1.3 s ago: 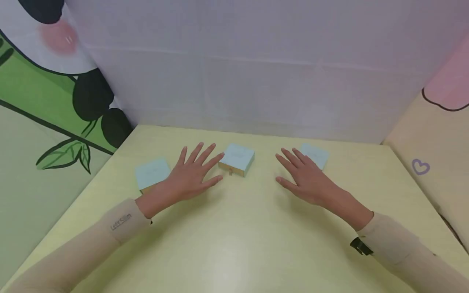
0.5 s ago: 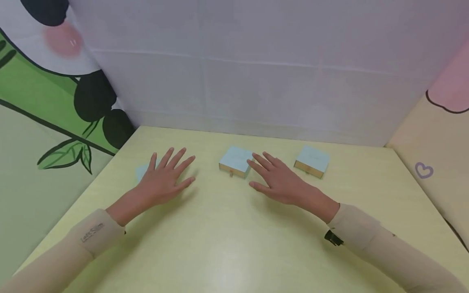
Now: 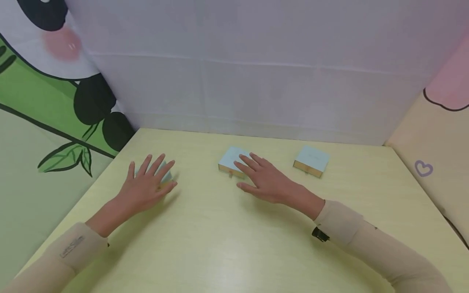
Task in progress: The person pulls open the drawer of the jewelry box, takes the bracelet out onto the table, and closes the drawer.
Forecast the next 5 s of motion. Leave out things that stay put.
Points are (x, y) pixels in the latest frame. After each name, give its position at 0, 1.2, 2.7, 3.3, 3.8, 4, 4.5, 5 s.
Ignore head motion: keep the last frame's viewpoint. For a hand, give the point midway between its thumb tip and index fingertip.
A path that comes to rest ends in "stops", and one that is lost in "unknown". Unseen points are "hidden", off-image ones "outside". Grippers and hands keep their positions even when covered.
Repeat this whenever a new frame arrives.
light blue jewelry box: (154, 177) (156, 178) (159, 179) (159, 175) (159, 175) (157, 174) (166, 174) (166, 173)
left hand: (169, 172) (154, 178) (161, 168) (164, 171) (162, 173) (161, 176) (161, 181) (171, 168)
right hand: (231, 173) (204, 176) (191, 171) (186, 170) unknown

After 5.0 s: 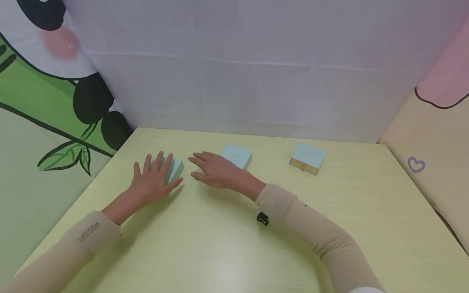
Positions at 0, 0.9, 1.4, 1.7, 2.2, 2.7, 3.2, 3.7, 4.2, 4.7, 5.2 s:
light blue jewelry box: (166, 171) (162, 172) (160, 171) (161, 171) (161, 171) (159, 169) (156, 168) stops
left hand: (170, 167) (167, 170) (159, 176) (158, 170) (162, 165) (159, 166) (151, 171) (152, 172) stops
right hand: (186, 166) (187, 167) (190, 166) (188, 167) (184, 168) (184, 167) (180, 169) (164, 170) (162, 168) (166, 168) (179, 168)

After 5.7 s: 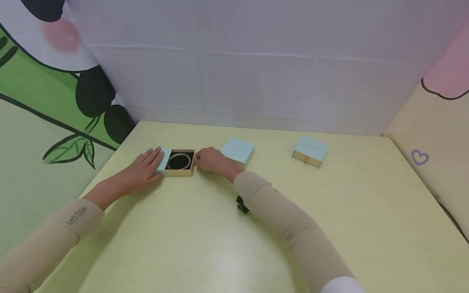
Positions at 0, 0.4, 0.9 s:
right hand: (192, 163) (193, 161) (170, 156)

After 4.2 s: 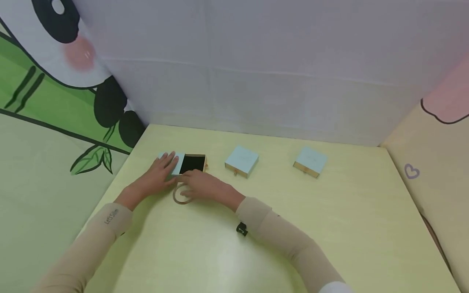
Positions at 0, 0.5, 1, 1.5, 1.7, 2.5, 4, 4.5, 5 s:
right hand: (174, 186) (202, 169) (202, 167) (198, 165) (198, 163) (180, 166) (222, 166) (241, 169) (254, 169)

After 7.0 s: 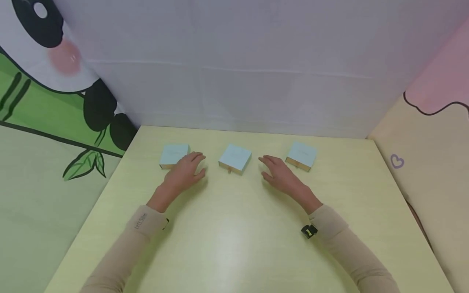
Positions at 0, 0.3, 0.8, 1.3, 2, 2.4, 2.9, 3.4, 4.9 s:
left hand: (199, 163) (220, 163) (235, 161) (237, 161) (230, 162) (233, 162) (241, 157) (242, 158) (234, 166)

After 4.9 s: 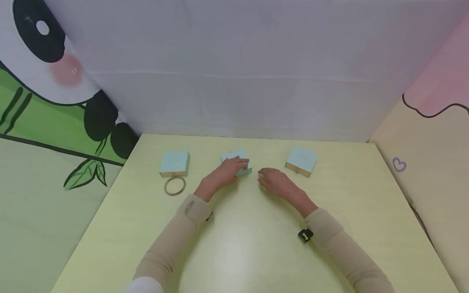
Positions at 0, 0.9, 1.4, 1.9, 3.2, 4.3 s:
left hand: (232, 172) (237, 160) (238, 160) (239, 162) (236, 164) (229, 166)

